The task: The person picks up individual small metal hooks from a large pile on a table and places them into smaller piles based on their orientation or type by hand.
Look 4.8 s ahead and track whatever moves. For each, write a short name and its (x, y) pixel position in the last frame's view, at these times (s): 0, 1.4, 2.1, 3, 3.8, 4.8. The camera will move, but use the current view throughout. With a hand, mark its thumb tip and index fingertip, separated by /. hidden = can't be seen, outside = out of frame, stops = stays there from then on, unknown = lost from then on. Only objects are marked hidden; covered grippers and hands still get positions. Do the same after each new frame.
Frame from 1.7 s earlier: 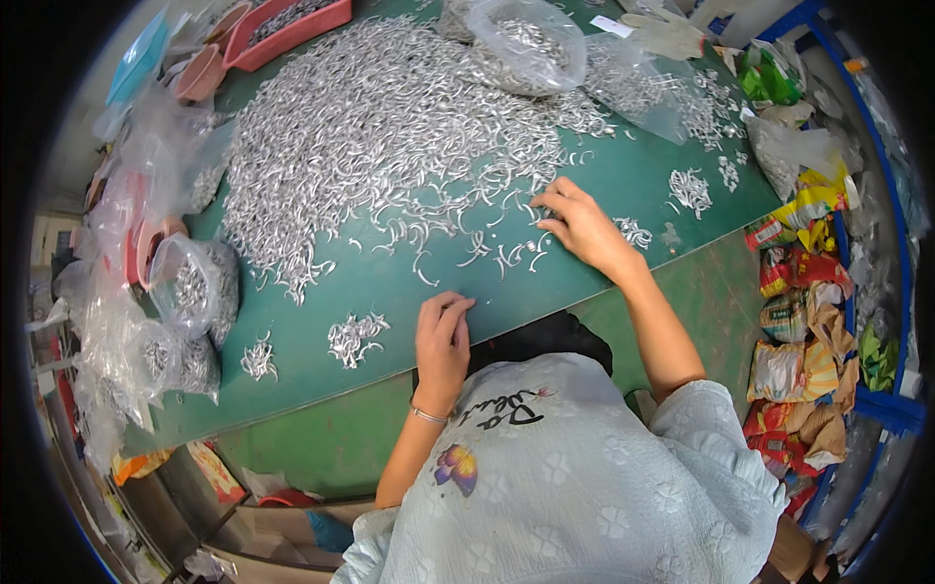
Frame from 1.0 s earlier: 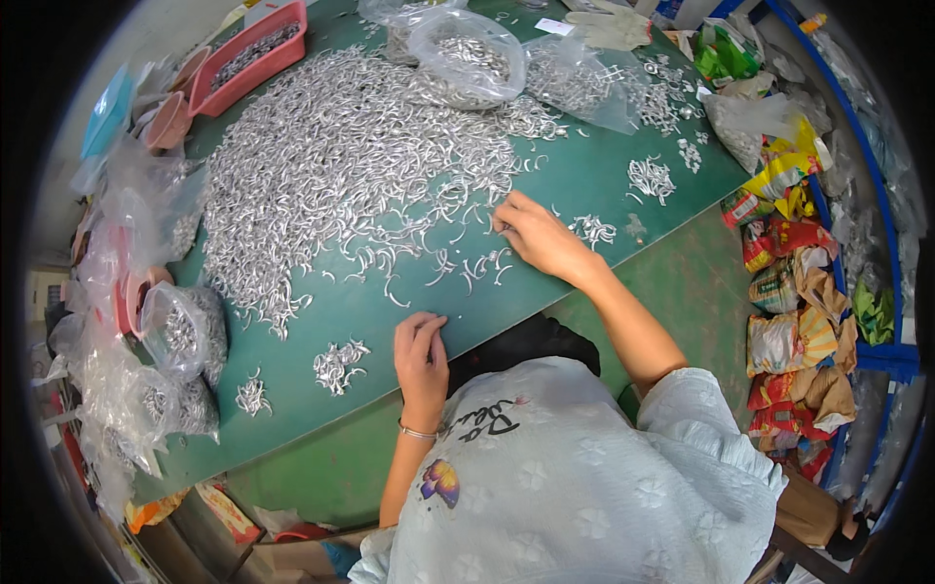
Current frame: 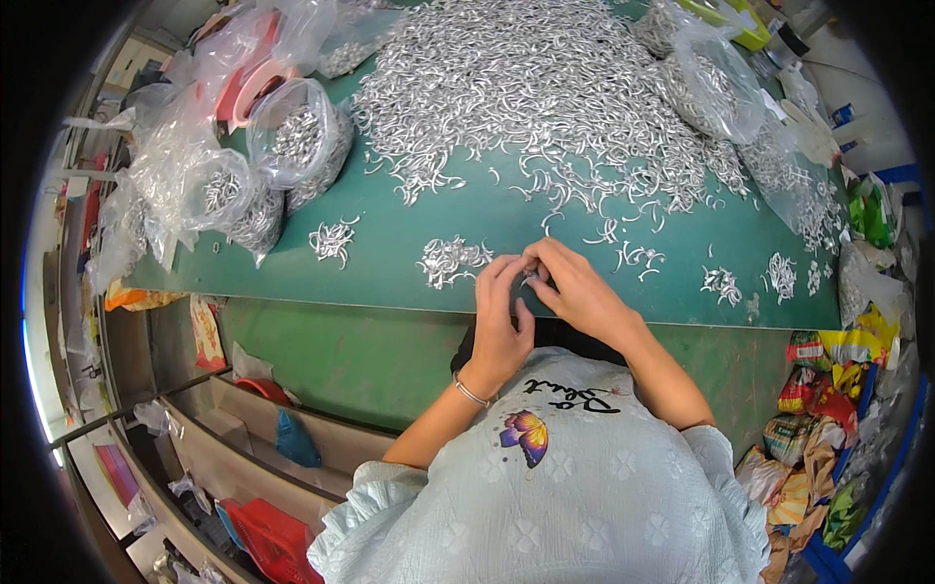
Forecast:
small bunch of silver hooks: (526, 272) (533, 284) (503, 290) (511, 291) (514, 302) (461, 264)
small silver hook: hidden hidden hidden (528, 274) (575, 272) (567, 275)
left hand: (524, 299)/(523, 259) (531, 289)/(533, 275) (503, 296)/(501, 283) (493, 285)/(522, 270) (507, 300)/(523, 279) (465, 281)/(469, 253)
right hand: (534, 282)/(529, 261) (584, 273)/(587, 264) (515, 259)/(515, 253) (534, 280)/(537, 271) (589, 275)/(586, 265) (573, 277)/(559, 264)

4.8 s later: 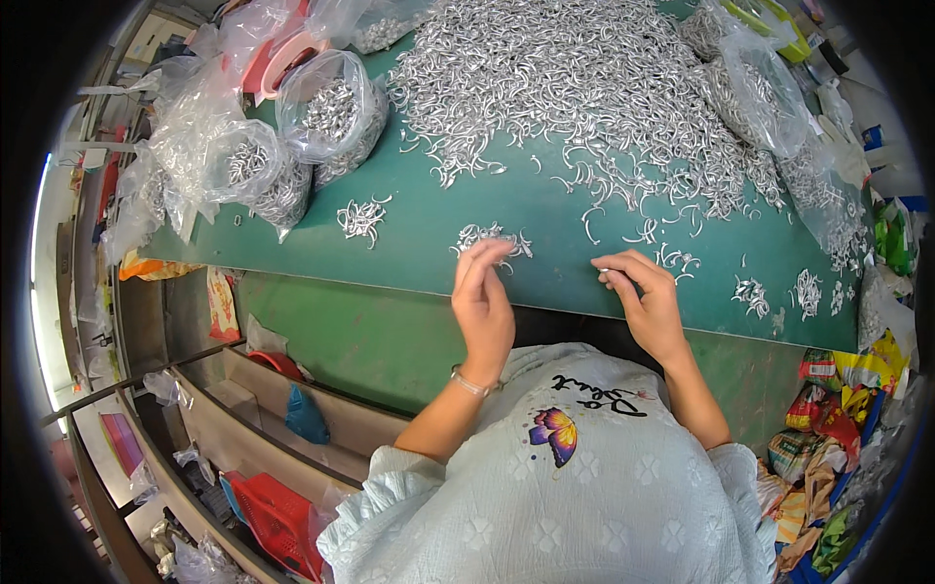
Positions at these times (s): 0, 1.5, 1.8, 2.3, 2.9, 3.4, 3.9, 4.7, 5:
small silver hook: (603, 272) (714, 238) hidden hidden hidden hidden hidden hidden hidden
clump of silver hooks: hidden hidden hidden hidden hidden hidden (687, 191) (672, 228) (656, 196)
left hand: (499, 269)/(506, 241) (618, 267)/(640, 239) (611, 264)/(631, 247) (601, 257)/(615, 240) (593, 239)/(601, 207) (625, 256)/(635, 208) (647, 260)/(661, 223) (629, 245)/(646, 199) (611, 198)/(622, 187)
right hand: (609, 274)/(597, 259) (707, 244)/(716, 233) (706, 259)/(718, 239) (703, 241)/(716, 235) (791, 260)/(794, 249) (800, 244)/(807, 243) (689, 223)/(708, 178) (672, 244)/(686, 201) (681, 210)/(691, 194)

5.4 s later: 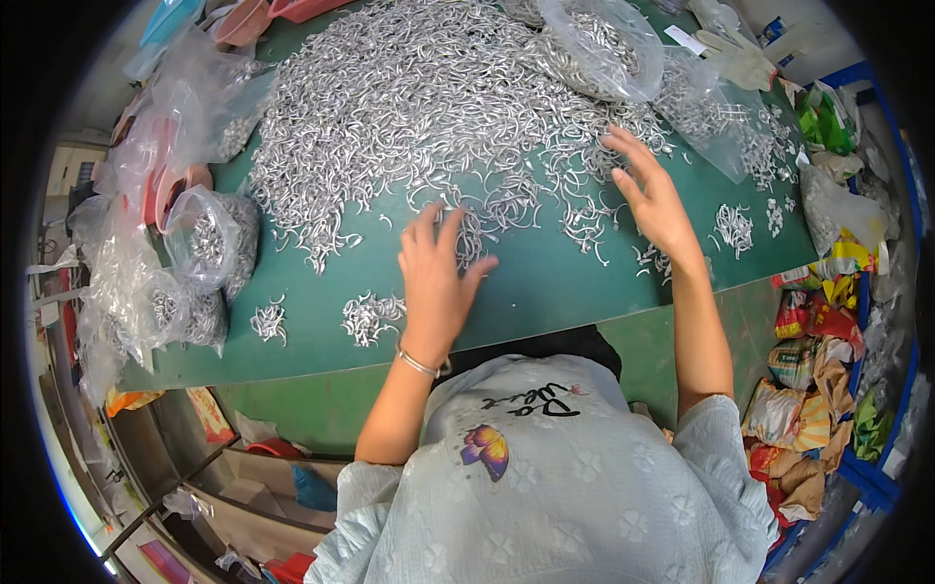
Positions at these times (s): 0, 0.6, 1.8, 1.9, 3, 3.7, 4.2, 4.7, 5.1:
clump of silver hooks: (494, 209) (455, 215) stops
left hand: (472, 255)/(461, 209) (508, 292)/(515, 263) (488, 295)/(489, 269) (488, 295)/(489, 269) (516, 294)/(527, 280) (497, 305)/(509, 291) (491, 304)/(502, 287) (491, 307)/(499, 290) (506, 307)/(509, 286)
right hand: (609, 168)/(604, 144) (534, 288)/(535, 275) (551, 190)/(549, 187) (550, 192)/(547, 187) (554, 262)/(550, 242) (583, 156)/(577, 143) (534, 275)/(526, 247) (569, 277)/(571, 271) (556, 257)/(561, 246)

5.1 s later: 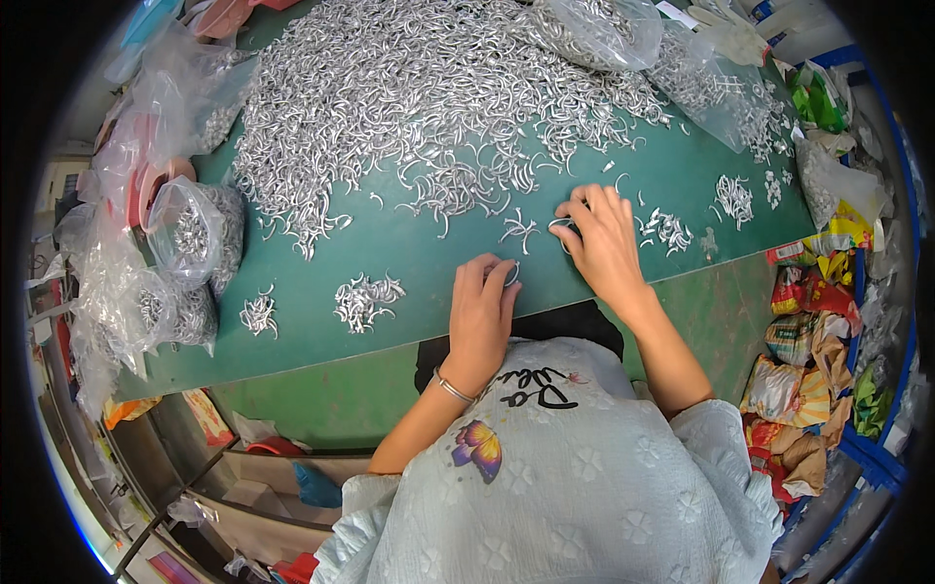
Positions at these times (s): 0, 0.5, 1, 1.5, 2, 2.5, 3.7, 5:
left hand: (506, 284)/(509, 262) (494, 282)/(499, 256) (494, 285)/(504, 267) (505, 283)/(507, 260) (499, 284)/(496, 256) (501, 286)/(506, 273) (508, 251)/(503, 233) (494, 287)/(497, 270)
right hand: (557, 230)/(562, 219) (575, 212)/(569, 202) (576, 203)/(579, 199) (515, 250)/(514, 243) (515, 278)/(509, 267) (568, 214)/(569, 201) (532, 226)/(524, 208) (521, 159)/(519, 147)

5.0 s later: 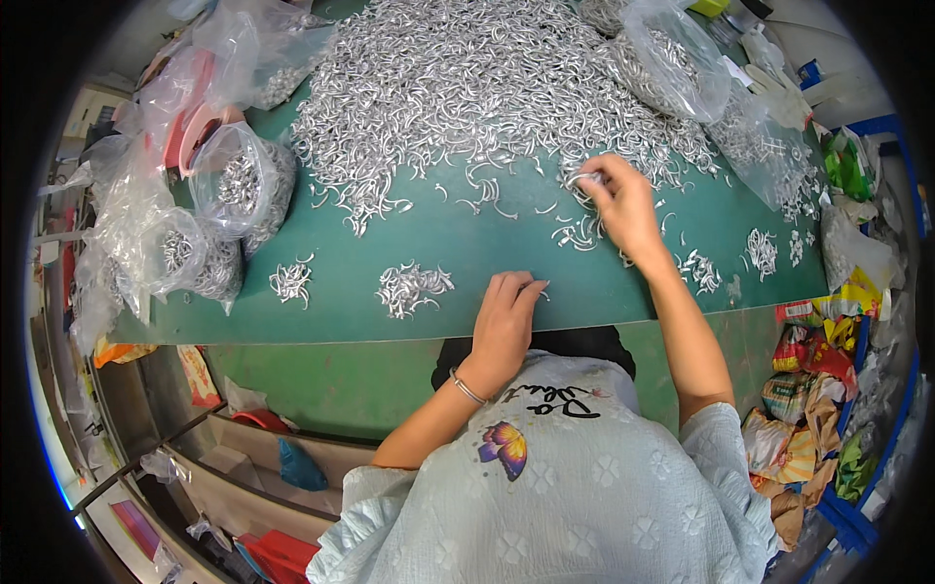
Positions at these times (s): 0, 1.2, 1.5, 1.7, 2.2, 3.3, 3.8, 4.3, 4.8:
left hand: (535, 298)/(542, 282) (525, 285)/(523, 264) (551, 305)/(554, 273) (546, 305)/(547, 281) (503, 256)/(498, 236) (471, 213)/(469, 201) (494, 232)/(490, 214) (497, 249)/(501, 225) (458, 228)/(458, 212)
right hand: (581, 182)/(581, 170) (551, 274)/(552, 269) (502, 210)/(494, 188) (529, 230)/(520, 206) (546, 233)/(540, 218) (522, 221)/(518, 203) (520, 229)/(517, 216) (538, 239)/(533, 222) (554, 239)/(555, 225)

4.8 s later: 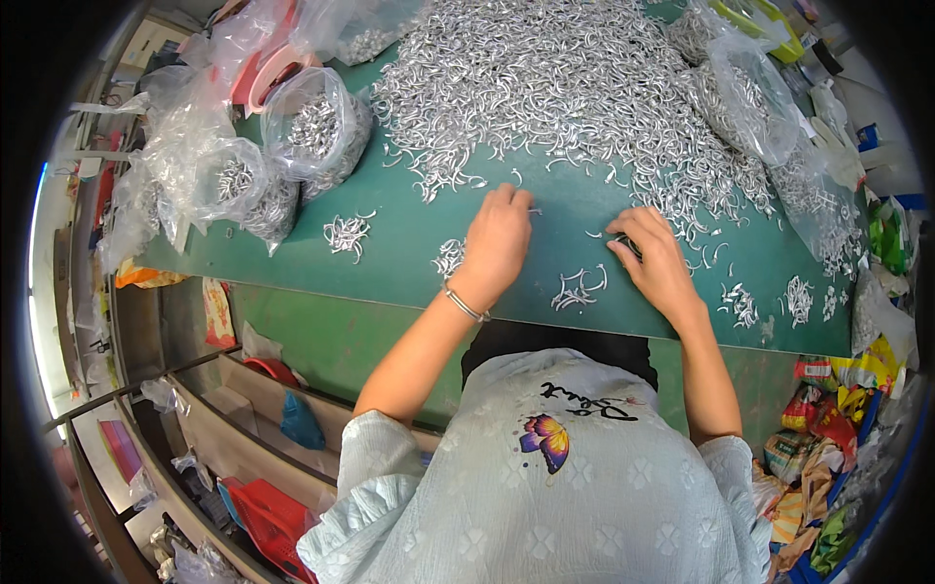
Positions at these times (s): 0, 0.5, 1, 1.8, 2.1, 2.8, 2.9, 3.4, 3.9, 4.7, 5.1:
left hand: (522, 216)/(525, 201) (377, 238)/(377, 228) (450, 194)/(446, 169) (510, 191)/(505, 178) (509, 216)/(502, 208) (550, 262)/(551, 242) (558, 262)/(561, 236) (510, 222)/(515, 205) (492, 160)/(491, 143) (590, 212)/(595, 200) (579, 228)/(580, 219)
right hand: (613, 246)/(616, 232) (614, 238)/(617, 223) (477, 194)/(462, 167) (543, 200)/(543, 188) (556, 193)/(554, 182) (574, 257)/(581, 249) (565, 226)/(572, 221) (554, 170)/(556, 159) (594, 233)/(590, 214) (641, 237)/(646, 224) (639, 257)/(646, 249)

